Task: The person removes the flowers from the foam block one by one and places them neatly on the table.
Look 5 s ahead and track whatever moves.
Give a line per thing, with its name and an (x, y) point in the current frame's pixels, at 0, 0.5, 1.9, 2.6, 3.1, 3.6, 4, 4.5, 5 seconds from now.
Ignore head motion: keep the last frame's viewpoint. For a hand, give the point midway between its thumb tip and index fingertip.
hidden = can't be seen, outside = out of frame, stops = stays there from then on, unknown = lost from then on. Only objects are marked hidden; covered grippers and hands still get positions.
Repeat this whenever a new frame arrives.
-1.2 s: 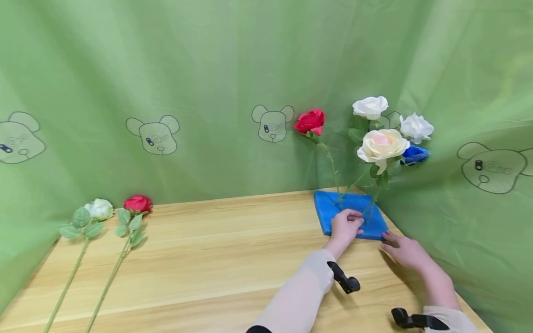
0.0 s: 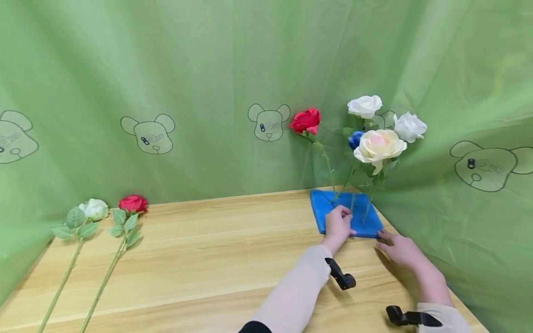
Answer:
blue rose: (355, 142) (345, 146) (316, 145) (300, 143) (283, 145) (259, 146) (236, 150) (205, 154) (186, 166)
left hand: (363, 213) (361, 212) (345, 215) (323, 218) (303, 224) (279, 228) (257, 232) (228, 237) (204, 246)

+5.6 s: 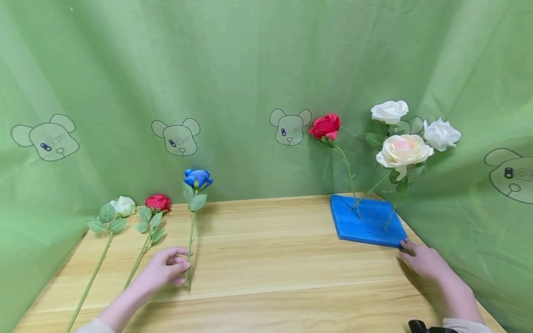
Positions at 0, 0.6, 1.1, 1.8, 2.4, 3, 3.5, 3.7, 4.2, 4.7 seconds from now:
blue rose: (197, 182) (185, 197) (184, 204) stops
left hand: (205, 258) (192, 263) (188, 261) (186, 259) (182, 256) (189, 233) (210, 214) (222, 208) (256, 195) (285, 188)

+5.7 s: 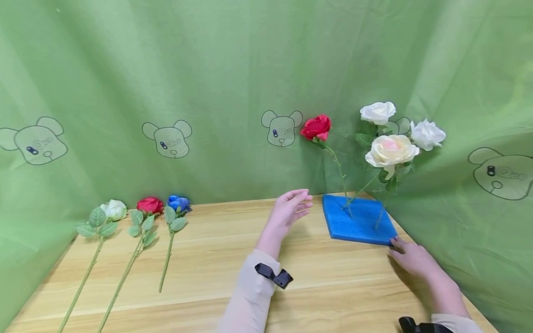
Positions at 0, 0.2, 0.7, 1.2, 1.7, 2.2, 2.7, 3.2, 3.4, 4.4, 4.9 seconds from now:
red rose with few leaves: (316, 130) (316, 130) (316, 130) (316, 130) (316, 130) (315, 131) (316, 133) (295, 138) (293, 136) (298, 123) (296, 120)
left hand: (320, 191) (327, 195) (342, 202) (356, 203) (360, 202) (363, 205) (362, 205) (358, 202) (355, 203) (350, 210) (342, 216)

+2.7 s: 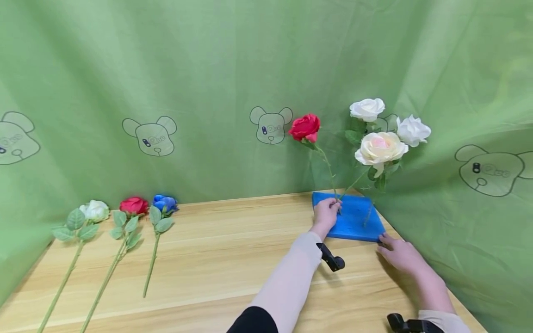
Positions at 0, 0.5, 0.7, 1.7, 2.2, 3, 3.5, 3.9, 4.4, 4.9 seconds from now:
red rose with few leaves: (306, 130) (284, 135) (282, 133) (287, 120) (285, 117) (266, 131) (251, 139) (227, 145) (194, 156) (188, 173)
left hand: (351, 203) (348, 200) (345, 200) (340, 208) (332, 214) (303, 234) (284, 244) (261, 247) (229, 254) (214, 269)

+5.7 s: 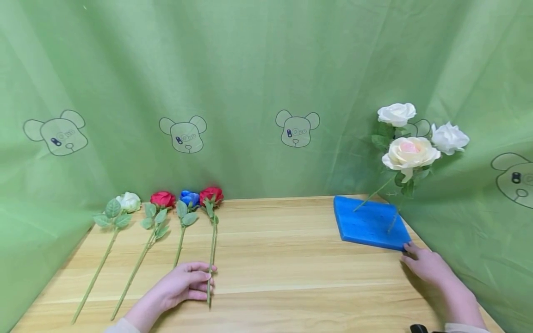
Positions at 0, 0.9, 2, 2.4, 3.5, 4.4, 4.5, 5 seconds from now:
left hand: (229, 271) (221, 269) (217, 253) (235, 240) (295, 205) (336, 194) (340, 193) (353, 198)

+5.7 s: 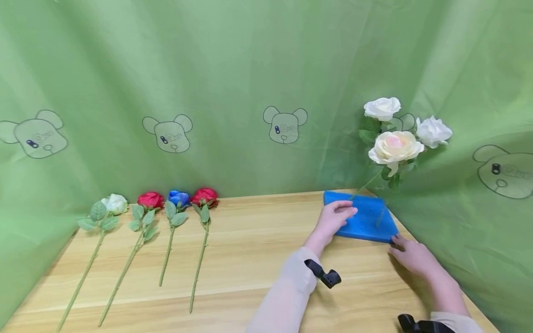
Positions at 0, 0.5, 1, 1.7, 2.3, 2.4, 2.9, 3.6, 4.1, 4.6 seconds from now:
large cream and pink rose: (396, 151) (396, 151) (396, 151) (396, 152) (394, 158) (388, 157) (388, 158) (375, 147) (381, 136) (382, 134)
left hand: (366, 205) (380, 207) (391, 212) (395, 215) (394, 217) (394, 217) (393, 217) (389, 213) (386, 216) (384, 222)

